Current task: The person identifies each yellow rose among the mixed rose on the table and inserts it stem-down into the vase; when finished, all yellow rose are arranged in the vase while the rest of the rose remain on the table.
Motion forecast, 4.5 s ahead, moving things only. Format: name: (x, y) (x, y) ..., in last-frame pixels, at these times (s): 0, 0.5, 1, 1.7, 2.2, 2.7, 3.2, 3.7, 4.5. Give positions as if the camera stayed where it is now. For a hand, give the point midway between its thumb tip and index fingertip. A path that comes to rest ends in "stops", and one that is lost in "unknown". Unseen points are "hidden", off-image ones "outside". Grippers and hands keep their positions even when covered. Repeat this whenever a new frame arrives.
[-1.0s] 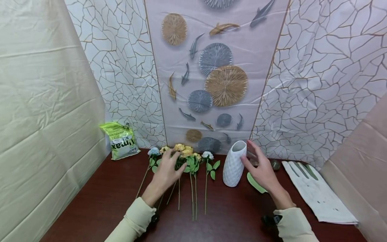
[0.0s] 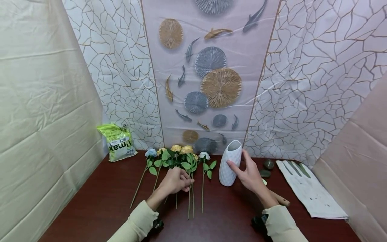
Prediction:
yellow rose: (187, 150) (186, 124) (180, 93) (232, 96) (241, 123) (238, 123) (233, 126) stops
left hand: (196, 180) (197, 157) (205, 123) (237, 131) (237, 139) (233, 141) (215, 145) (192, 163) (198, 183)

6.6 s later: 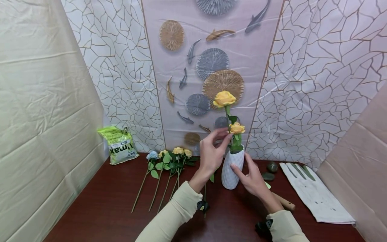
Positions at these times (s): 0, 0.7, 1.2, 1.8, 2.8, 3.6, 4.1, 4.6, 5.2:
yellow rose: (224, 99) (256, 128) (255, 129) (244, 138) stops
yellow rose: (178, 151) (178, 151) (178, 151) (178, 151) (178, 151) (179, 152) (187, 149) (186, 140) (181, 117)
left hand: (234, 132) (244, 146) (246, 148) (224, 152) (183, 173) (183, 175) (184, 172) (187, 167) (194, 147)

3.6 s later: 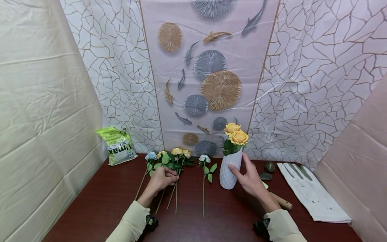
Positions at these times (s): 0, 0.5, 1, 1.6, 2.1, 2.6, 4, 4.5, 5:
yellow rose: (177, 152) (185, 149) (184, 140) (179, 118) (173, 102) (181, 98) (209, 119) (221, 131) (225, 126)
left hand: (181, 175) (182, 172) (186, 167) (192, 147) (197, 128) (208, 122) (228, 144) (228, 146) (231, 142)

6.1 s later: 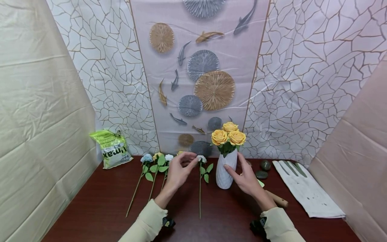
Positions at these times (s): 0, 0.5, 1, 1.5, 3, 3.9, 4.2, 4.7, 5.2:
yellow rose: (181, 153) (181, 153) (182, 155) (185, 148) (176, 109) (168, 105) (170, 102) (183, 106) (197, 112)
left hand: (201, 157) (180, 168) (180, 176) (185, 169) (198, 135) (197, 126) (200, 124) (208, 128) (216, 132)

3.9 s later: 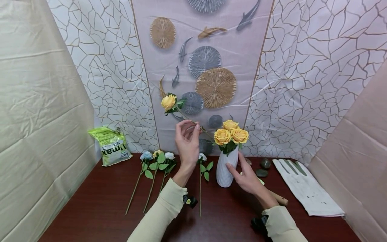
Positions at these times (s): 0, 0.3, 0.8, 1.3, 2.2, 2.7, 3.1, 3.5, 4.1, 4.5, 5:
yellow rose: (169, 102) (172, 99) (184, 104) (198, 110) (208, 111) (216, 120) (218, 120) (220, 122) stops
left hand: (199, 124) (201, 122) (210, 126) (217, 130) (222, 135) (227, 142) (224, 139) (226, 141) (220, 145) (201, 148) (161, 153)

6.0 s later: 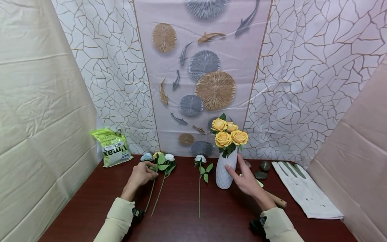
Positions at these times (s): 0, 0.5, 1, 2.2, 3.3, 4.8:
yellow rose: (157, 155) (157, 147) (160, 137) (162, 113) (195, 118) (217, 124)
left hand: (161, 169) (163, 164) (172, 158) (194, 126) (218, 135) (223, 131)

